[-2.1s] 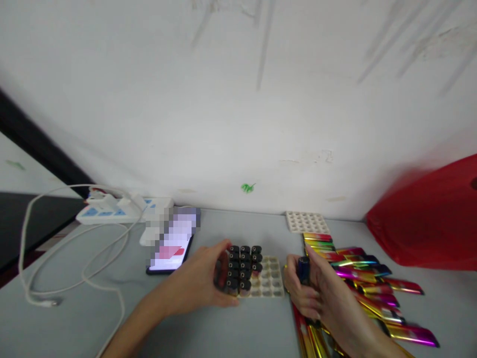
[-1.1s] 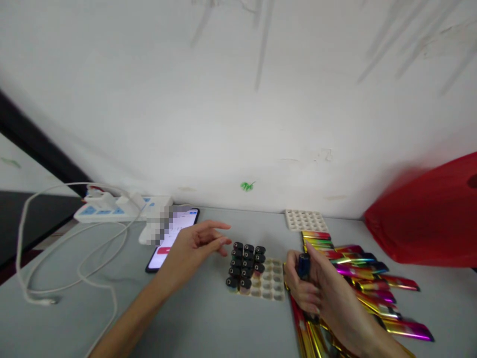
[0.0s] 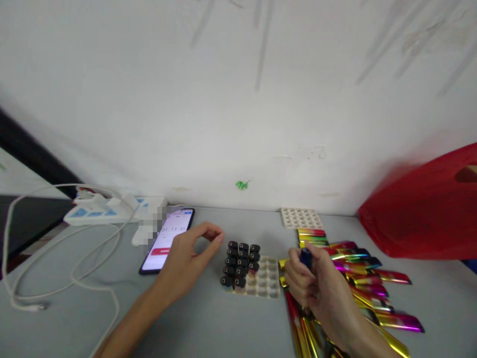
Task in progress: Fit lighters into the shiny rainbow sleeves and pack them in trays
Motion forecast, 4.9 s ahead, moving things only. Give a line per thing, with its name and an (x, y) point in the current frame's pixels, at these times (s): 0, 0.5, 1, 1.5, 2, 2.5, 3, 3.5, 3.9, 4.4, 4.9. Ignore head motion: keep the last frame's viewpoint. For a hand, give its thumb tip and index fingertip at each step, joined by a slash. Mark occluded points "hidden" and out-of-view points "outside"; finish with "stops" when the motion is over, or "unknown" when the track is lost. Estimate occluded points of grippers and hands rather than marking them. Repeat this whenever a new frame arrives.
blue metallic lighter: (306, 263) (305, 263) (300, 264) (269, 270) (253, 291) (253, 275) stops
green and gold lighter: hidden hidden hidden hidden (301, 261) (295, 264) (290, 267) (290, 262) (300, 254) (299, 260) (303, 266)
left hand: (223, 235)/(224, 239) (223, 236)/(223, 245) (226, 238)/(225, 251) (228, 239)/(227, 252) (228, 240)/(227, 253) (229, 241)/(228, 254) (226, 242)/(230, 244) (225, 240)/(229, 232) (225, 240)/(230, 233) (225, 241)/(230, 234) (225, 242)/(230, 237)
right hand: (301, 242)/(306, 278) (302, 240)/(304, 278) (297, 241)/(298, 278) (270, 275)/(263, 276) (261, 297)/(246, 284) (277, 274)/(266, 266) (288, 263)/(289, 266) (280, 251)/(288, 257) (287, 249)/(291, 252) (288, 249)/(286, 254) (302, 243)/(304, 286)

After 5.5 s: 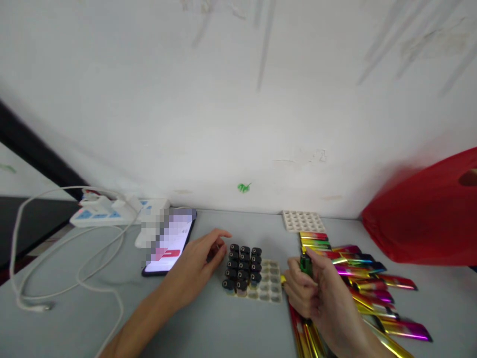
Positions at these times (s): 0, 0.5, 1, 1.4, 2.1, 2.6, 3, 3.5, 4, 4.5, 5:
green and gold lighter: (306, 268) (306, 267) (307, 267) (308, 269) (304, 268) (263, 296) (257, 295) (254, 290) stops
red and gold lighter: hidden hidden hidden hidden hidden hidden (314, 257) (314, 257) (310, 255) (306, 252) (294, 262)
left hand: (227, 246)/(232, 242) (227, 247)/(232, 242) (228, 247)/(234, 247) (229, 247)/(234, 249) (229, 247)/(234, 252) stops
right hand: (304, 249)/(311, 288) (303, 249)/(310, 287) (306, 247)/(311, 287) (305, 247)/(313, 287) (302, 248)/(296, 274) (265, 307)/(254, 295) (264, 311)/(250, 291) (299, 258)/(294, 251) (307, 258)/(313, 255) (304, 253)/(299, 255) (304, 241)/(302, 261)

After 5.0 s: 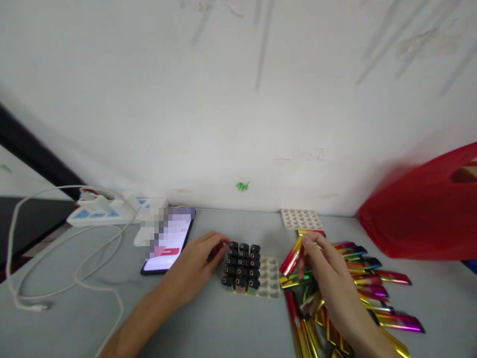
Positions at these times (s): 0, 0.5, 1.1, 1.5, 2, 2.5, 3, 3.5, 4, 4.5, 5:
red and gold lighter: (293, 257) (315, 252) (296, 239) (308, 246) (307, 244) (305, 245) (314, 249) (316, 251) (317, 252) (310, 258) (311, 259)
right hand: (303, 237)/(301, 257) (313, 233)/(311, 239) (307, 252)/(292, 239) (298, 254)/(291, 256) (311, 234)/(300, 264) (306, 237)/(293, 258) (317, 233)/(308, 273) (317, 234)/(313, 277) (319, 235)/(316, 276) (310, 237)/(305, 278) (304, 244)/(307, 280)

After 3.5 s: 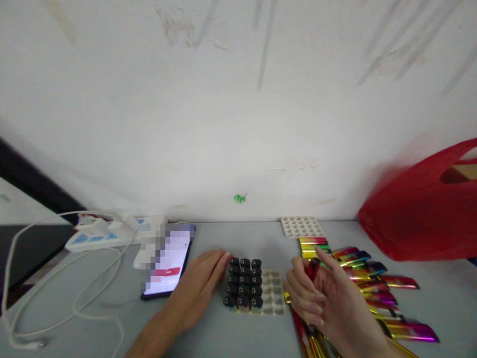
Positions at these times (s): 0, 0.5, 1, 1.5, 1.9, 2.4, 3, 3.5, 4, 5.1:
red and gold lighter: (311, 271) (312, 271) (305, 276) (307, 276) (301, 282) (300, 276) (306, 275) (304, 277) (282, 273) (271, 272)
right hand: (316, 246)/(316, 292) (318, 247)/(319, 290) (309, 249)/(307, 293) (304, 257)/(311, 294) (292, 268)/(301, 302) (297, 258)/(303, 294) (307, 258)/(315, 294) (303, 259)/(309, 297) (281, 276)/(275, 284) (277, 281)/(271, 271)

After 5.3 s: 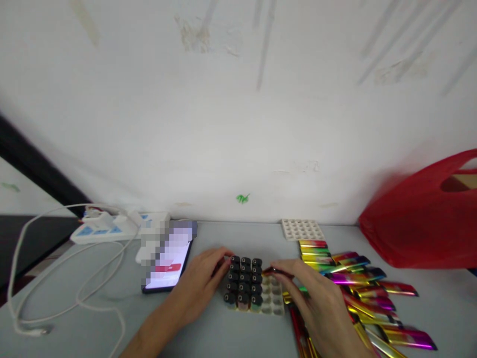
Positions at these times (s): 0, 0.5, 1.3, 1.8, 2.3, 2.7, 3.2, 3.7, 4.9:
green and gold lighter: (317, 259) (317, 259) (317, 259) (317, 259) (317, 259) (316, 261) (315, 263) (295, 271) hidden
right hand: (278, 279)/(269, 272) (285, 286)/(266, 269) (283, 281)/(273, 264) (279, 284)/(267, 272) (280, 280)/(265, 267) (292, 269)/(282, 253) (314, 276)/(310, 281) (298, 273)/(288, 268) unknown

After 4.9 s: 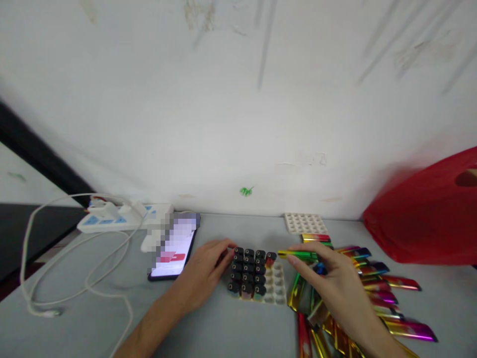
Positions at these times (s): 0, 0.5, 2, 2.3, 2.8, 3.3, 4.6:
green and gold lighter: hidden (305, 263) (299, 275) (303, 264) (307, 265) (305, 277) (298, 279)

